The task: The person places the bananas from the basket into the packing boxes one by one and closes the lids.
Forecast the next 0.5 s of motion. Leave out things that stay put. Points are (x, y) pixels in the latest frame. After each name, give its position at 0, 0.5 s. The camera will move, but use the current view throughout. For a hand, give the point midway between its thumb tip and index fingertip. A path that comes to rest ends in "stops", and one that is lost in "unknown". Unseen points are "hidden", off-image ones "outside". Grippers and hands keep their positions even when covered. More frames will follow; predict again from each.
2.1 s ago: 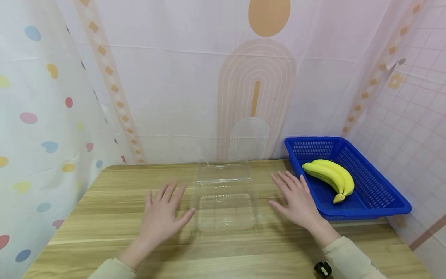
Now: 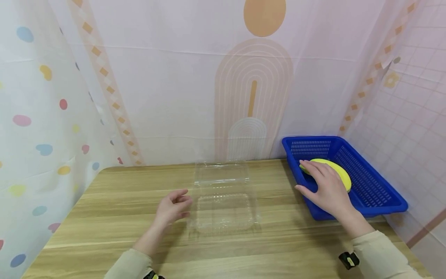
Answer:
right hand: (287, 175) (297, 173)

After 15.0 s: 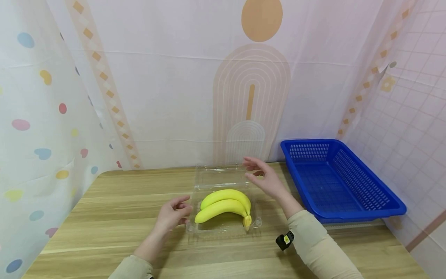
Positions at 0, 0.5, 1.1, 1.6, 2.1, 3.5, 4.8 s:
left hand: (181, 201) (181, 201) (177, 189) (177, 177) (176, 173) (180, 163) (180, 170)
right hand: (234, 166) (242, 161) (248, 164) (246, 168) (244, 169) (241, 160) (244, 165)

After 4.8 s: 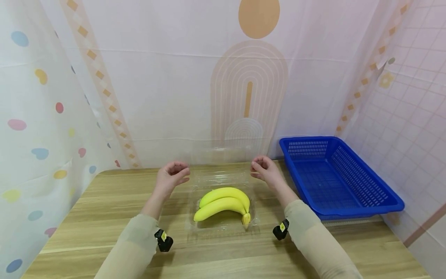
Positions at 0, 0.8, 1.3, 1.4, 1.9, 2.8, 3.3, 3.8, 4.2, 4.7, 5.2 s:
clear plastic clamshell box: (222, 197) (222, 199) (223, 202) (223, 202) (223, 204) stops
left hand: (179, 168) (178, 177) (178, 182) (177, 184) (177, 193) (177, 204) (177, 206) stops
right hand: (243, 163) (244, 172) (245, 177) (245, 179) (245, 189) (246, 199) (246, 200) stops

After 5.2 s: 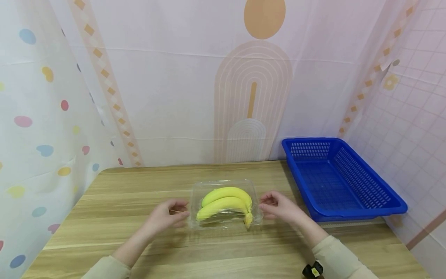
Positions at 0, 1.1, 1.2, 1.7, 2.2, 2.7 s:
left hand: (180, 207) (182, 216) (183, 217) stops
right hand: (249, 202) (247, 207) (247, 207) (246, 211) (246, 212) unknown

